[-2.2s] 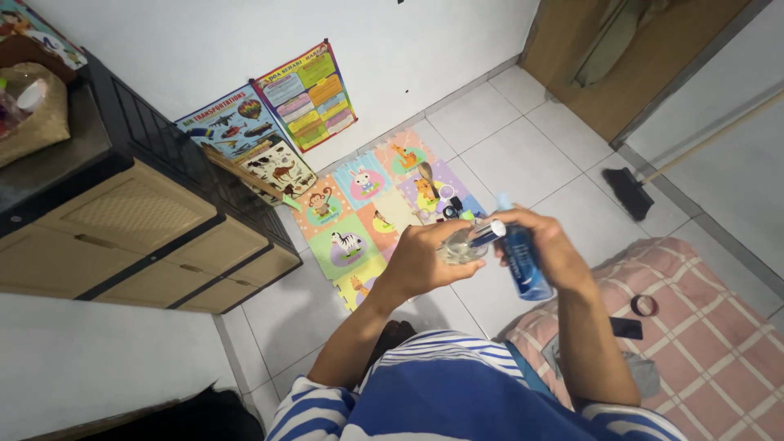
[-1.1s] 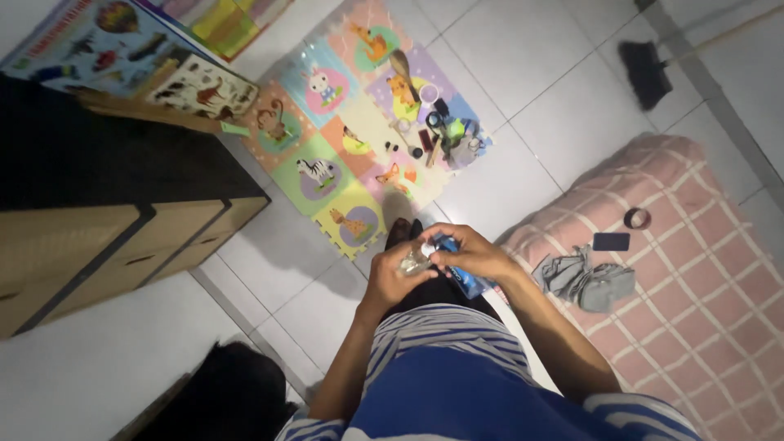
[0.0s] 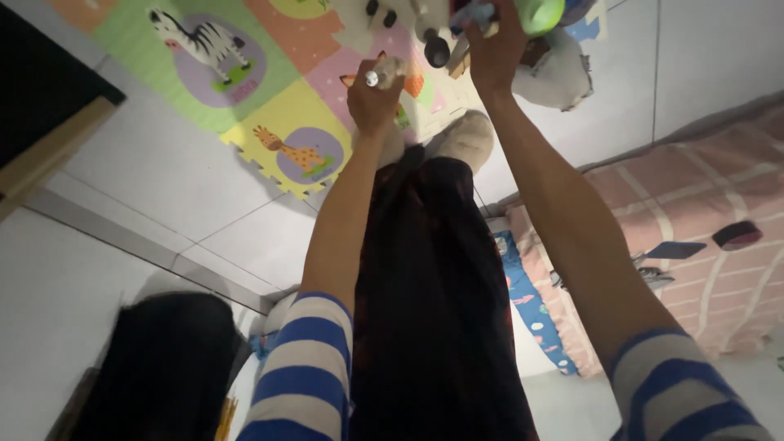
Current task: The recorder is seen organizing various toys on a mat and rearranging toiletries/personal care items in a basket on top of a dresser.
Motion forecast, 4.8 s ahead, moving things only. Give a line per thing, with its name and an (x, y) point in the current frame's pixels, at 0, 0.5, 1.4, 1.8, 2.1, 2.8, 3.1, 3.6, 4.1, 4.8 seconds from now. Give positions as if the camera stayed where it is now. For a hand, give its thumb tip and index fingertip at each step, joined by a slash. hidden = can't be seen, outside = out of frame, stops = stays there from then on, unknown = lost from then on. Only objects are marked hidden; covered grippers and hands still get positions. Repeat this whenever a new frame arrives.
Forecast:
clear perfume bottle with silver cap: (385, 74) (413, 21) hidden hidden hidden hidden hidden hidden hidden hidden
left hand: (405, 76)/(383, 62) (422, 37)/(399, 23) (384, 194)/(379, 176) (390, 356)/(340, 291) outside outside outside outside outside unknown
right hand: (466, 19)/outside outside/(457, 0) (481, 191)/(501, 155) (498, 341)/(533, 283) outside/(554, 399) outside outside unknown

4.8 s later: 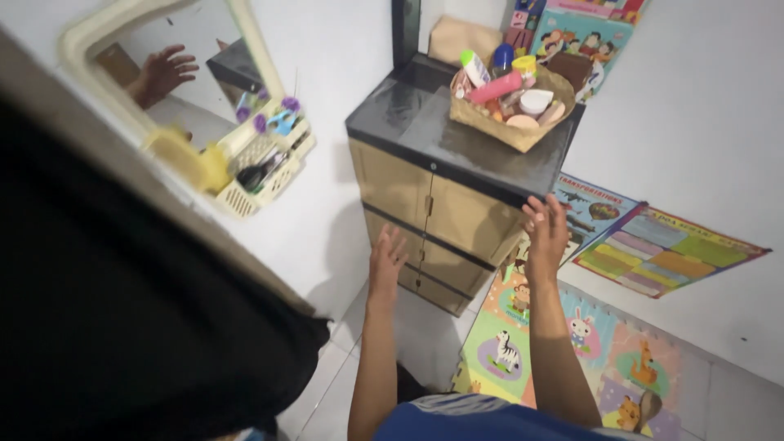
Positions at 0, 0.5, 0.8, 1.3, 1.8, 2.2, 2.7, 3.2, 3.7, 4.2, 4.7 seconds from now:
pink bottle with white nozzle: (495, 88) (495, 88) (511, 102) (511, 115) (501, 104) (493, 106) (484, 108) (474, 104) (508, 290) outside outside
small clear bottle with pink cap: hidden (530, 90) (530, 90) (529, 88) (550, 67) (552, 71) (555, 77) (580, 238) outside outside outside
left hand: (382, 236)/(387, 225) (466, 85)/(474, 84) (508, 82)/(515, 60) (509, 92)/(515, 65) (513, 55)/(514, 42) (499, 42)/(512, 48) (498, 42)/(512, 56) (488, 53)/(510, 54) (533, 267)/(566, 277) outside outside
right hand: (540, 212)/(550, 194) (549, 105)/(563, 92) (529, 73)/(543, 61) (524, 76)/(529, 59) (542, 44)/(553, 49) (543, 46)/(545, 54) (553, 55)/(551, 73) (619, 237)/(608, 227) outside outside outside

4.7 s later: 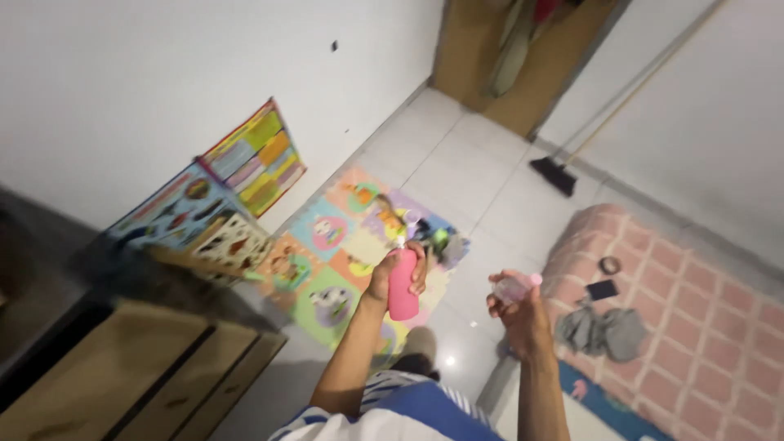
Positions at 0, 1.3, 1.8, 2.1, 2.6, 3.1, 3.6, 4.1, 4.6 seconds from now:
pink bottle with white nozzle: (403, 283) (450, 195) (448, 184) (440, 207) (414, 235) (395, 224) (395, 226) (395, 226) hidden
small clear bottle with pink cap: (514, 288) (501, 160) (474, 149) (463, 175) (443, 239) (409, 221) (405, 226) (405, 226) hidden
left hand: (396, 258)/(419, 255) (454, 185)/(452, 172) (454, 185)/(444, 168) (450, 205)/(437, 198) (420, 232)/(410, 230) (401, 225)/(392, 222) (400, 228)/(396, 228) (417, 245)/(412, 247) (455, 217)/(435, 221)
right hand: (539, 286)/(506, 273) (514, 140)/(491, 154) (474, 134)/(467, 143) (463, 168)/(460, 165) (440, 235)/(444, 233) (410, 222)/(414, 219) (409, 227)/(407, 220) (436, 239)/(435, 233) (458, 230)/(458, 221)

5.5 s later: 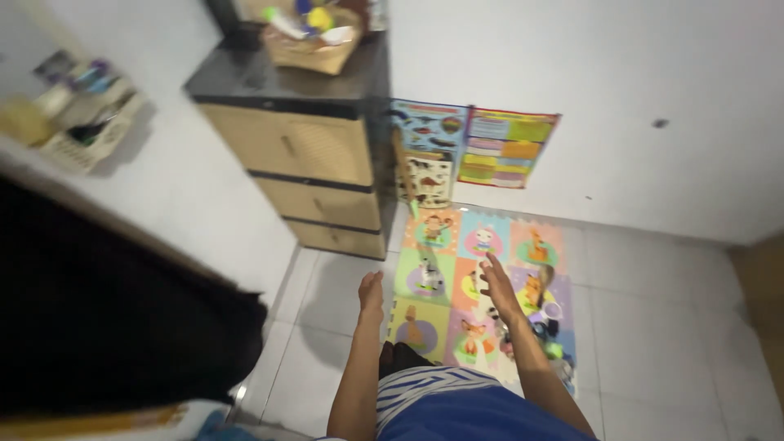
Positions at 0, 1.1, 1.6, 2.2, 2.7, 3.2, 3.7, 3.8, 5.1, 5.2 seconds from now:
white bottle with green cap: (284, 25) (284, 25) (284, 25) (284, 25) (286, 4) (290, 0) outside outside (400, 197) (413, 211)
clear roll-on bottle with blue cap: (304, 15) (304, 15) (304, 15) (304, 15) outside outside outside outside (476, 302) (489, 330)
left hand: (381, 268)/(374, 267) (248, 199)/(280, 190) (228, 127)/(245, 120) outside outside outside outside outside (397, 167)/(400, 158) (410, 182)/(415, 174)
right hand: (484, 264)/(487, 252) (334, 115)/(340, 110) (308, 56)/(312, 32) outside outside outside outside outside (471, 270)/(467, 239) (488, 299)/(486, 268)

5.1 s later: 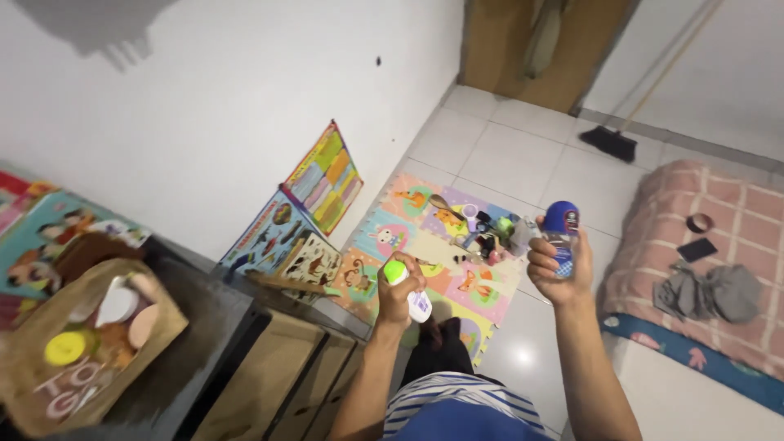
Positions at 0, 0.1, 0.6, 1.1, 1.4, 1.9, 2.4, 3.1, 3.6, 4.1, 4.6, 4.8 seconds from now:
white bottle with green cap: (409, 292) (432, 279) (478, 231) (532, 192) (558, 194) (595, 205) (557, 188) (512, 176) (472, 176) (453, 187) (444, 194) (446, 195)
clear roll-on bottle with blue cap: (561, 239) (595, 232) (691, 183) (755, 187) (760, 149) (693, 109) (624, 103) (594, 125) (516, 146) (471, 182) (453, 191) (453, 193)
left hand: (420, 278)/(411, 271) (441, 267)/(434, 259) (482, 212)/(477, 207) (542, 164)/(536, 169) (564, 159)/(560, 169) (561, 175)/(591, 186) (542, 153)/(557, 157) (509, 164)/(498, 161) (474, 168)/(464, 171) (456, 183)/(448, 183) (448, 192)/(441, 190) (450, 194)/(441, 192)
right hand: (579, 225)/(540, 220) (613, 218)/(578, 210) (724, 164)/(681, 155) outside/(745, 163) outside/(751, 125) (713, 87)/(686, 94) (633, 78)/(615, 90) (607, 98)/(576, 112) (513, 136)/(512, 138) (470, 180)/(469, 172) (455, 191)/(451, 181) (456, 195)/(450, 182)

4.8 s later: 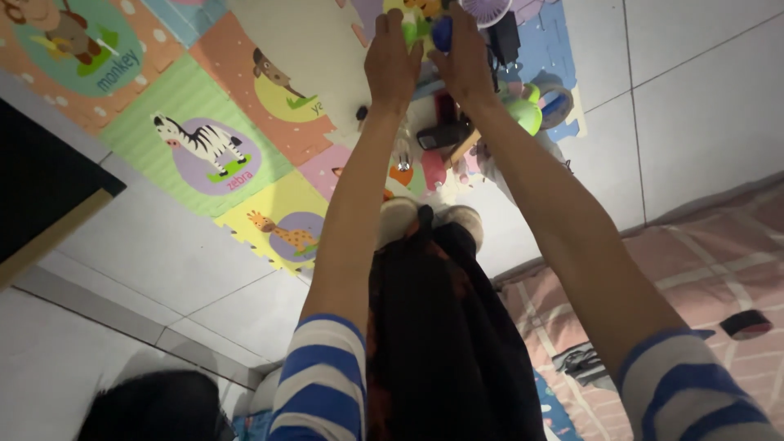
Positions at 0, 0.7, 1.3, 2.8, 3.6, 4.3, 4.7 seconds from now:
left hand: (417, 43)/(398, 16) (456, 297)/(454, 250) unknown
right hand: (432, 55)/(452, 5) (489, 275)/(521, 220) unknown

